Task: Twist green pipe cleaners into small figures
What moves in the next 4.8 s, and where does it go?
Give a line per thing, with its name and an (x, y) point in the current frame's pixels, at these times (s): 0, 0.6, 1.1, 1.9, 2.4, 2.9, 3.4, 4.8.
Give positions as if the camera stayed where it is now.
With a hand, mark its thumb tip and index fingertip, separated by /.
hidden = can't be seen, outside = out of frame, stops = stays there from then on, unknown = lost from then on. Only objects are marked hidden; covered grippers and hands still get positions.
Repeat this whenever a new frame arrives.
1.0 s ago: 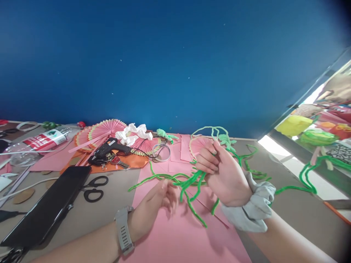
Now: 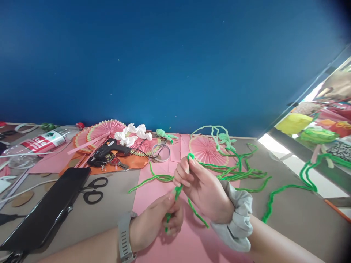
folded bunch of green pipe cleaners: (178, 191) (189, 188) (188, 191) (191, 183) (169, 218) (165, 219) (169, 196) (168, 195)
left hand: (172, 191)/(171, 213) (180, 200)/(185, 217) (181, 201)/(195, 220) (175, 192)/(171, 214) (183, 194)/(185, 212) (173, 186)/(171, 206) (172, 187)/(171, 208) (171, 186)/(171, 203)
right hand: (191, 156)/(192, 171) (209, 144)/(211, 165) (199, 149)/(200, 167) (215, 146)/(220, 166) (172, 182)/(161, 185) (176, 178)/(176, 187) (181, 170)/(184, 178) (173, 185)/(172, 185)

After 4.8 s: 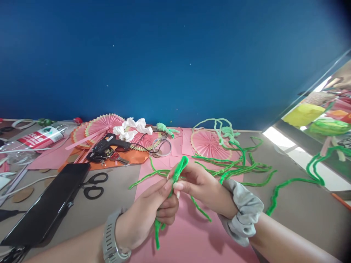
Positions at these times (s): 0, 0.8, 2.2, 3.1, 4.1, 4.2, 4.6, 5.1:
folded bunch of green pipe cleaners: (169, 191) (161, 182) (157, 172) (154, 177) (180, 200) (184, 219) (174, 201) (171, 180)
green pipe cleaner: (163, 172) (171, 173) (177, 167) stops
green pipe cleaner: hidden (176, 171) (173, 184) (167, 183) (180, 185) (181, 193) (180, 186) (221, 168)
left hand: (171, 182)/(172, 199) (166, 172)/(165, 185) (159, 170)/(164, 170) (155, 164)/(155, 182) (176, 190)/(172, 216) (183, 210)/(174, 236) (178, 191)/(176, 209) unknown
right hand: (174, 181)/(173, 180) (183, 174)/(180, 177) (176, 171)/(172, 174) (176, 184)/(178, 193) (182, 183)/(181, 191) (183, 189)/(185, 198) (195, 181)/(188, 185) (184, 191)/(180, 202)

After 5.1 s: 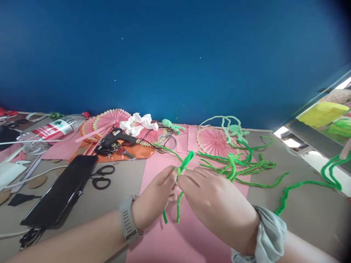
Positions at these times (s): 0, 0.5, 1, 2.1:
green pipe cleaner: (231, 164) (185, 177) stops
right hand: (191, 186)/(187, 196) (189, 178)/(199, 193) (185, 179)/(185, 191) (192, 177)/(192, 188)

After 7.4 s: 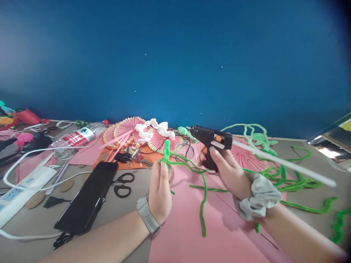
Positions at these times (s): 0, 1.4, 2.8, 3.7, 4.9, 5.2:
folded bunch of green pipe cleaners: (167, 162) (187, 184) (198, 191) (206, 199) (218, 213) (223, 214)
green pipe cleaner: (203, 171) (220, 194) hidden hidden hidden hidden
black hot glue gun: (211, 142) (131, 146) stops
left hand: (164, 163)/(168, 174) (184, 179)/(190, 191) (194, 179)/(197, 183) (201, 182)/(206, 175) (203, 192)/(211, 192) (205, 195)/(220, 201)

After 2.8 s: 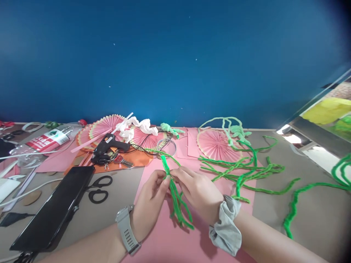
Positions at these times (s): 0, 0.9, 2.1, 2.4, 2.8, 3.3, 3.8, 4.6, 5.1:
folded bunch of green pipe cleaners: (173, 188) (174, 197) (179, 212) (180, 213) (183, 229) (184, 240) (189, 210) (191, 222) (198, 237)
left hand: (168, 177)/(173, 181) (169, 180)/(176, 172) (168, 191)/(174, 191) (168, 195)/(179, 200) (174, 200)/(183, 210) (168, 201)/(176, 224) (182, 217)/(186, 224) (171, 209)/(182, 198) (178, 206)/(185, 218)
right hand: (180, 180)/(169, 176) (180, 179)/(175, 179) (183, 197)/(177, 188) (187, 206)/(186, 203) (191, 193)/(193, 201) (194, 215)/(196, 215) (200, 211)/(198, 210) (194, 204)/(190, 206) (192, 212)/(198, 218)

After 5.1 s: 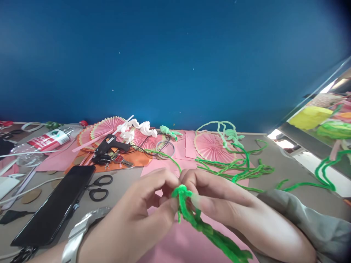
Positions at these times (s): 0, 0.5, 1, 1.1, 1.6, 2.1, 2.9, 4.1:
folded bunch of green pipe cleaners: (195, 218) (188, 205) (187, 198) (186, 198) (182, 200) (179, 190) (179, 203) (174, 204)
left hand: (178, 195)/(183, 205) (169, 200)/(176, 202) (170, 174)/(177, 182) (168, 173)/(177, 183) (176, 180)/(182, 192) (174, 175)/(175, 182) (180, 187)/(176, 191) (177, 180)/(187, 195)
right hand: (190, 196)/(194, 202) (189, 195)/(195, 199) (182, 180)/(188, 185) (182, 178)/(188, 184) (181, 179)/(186, 183) (184, 176)/(189, 184) (181, 188)/(189, 189) (187, 189)/(195, 192)

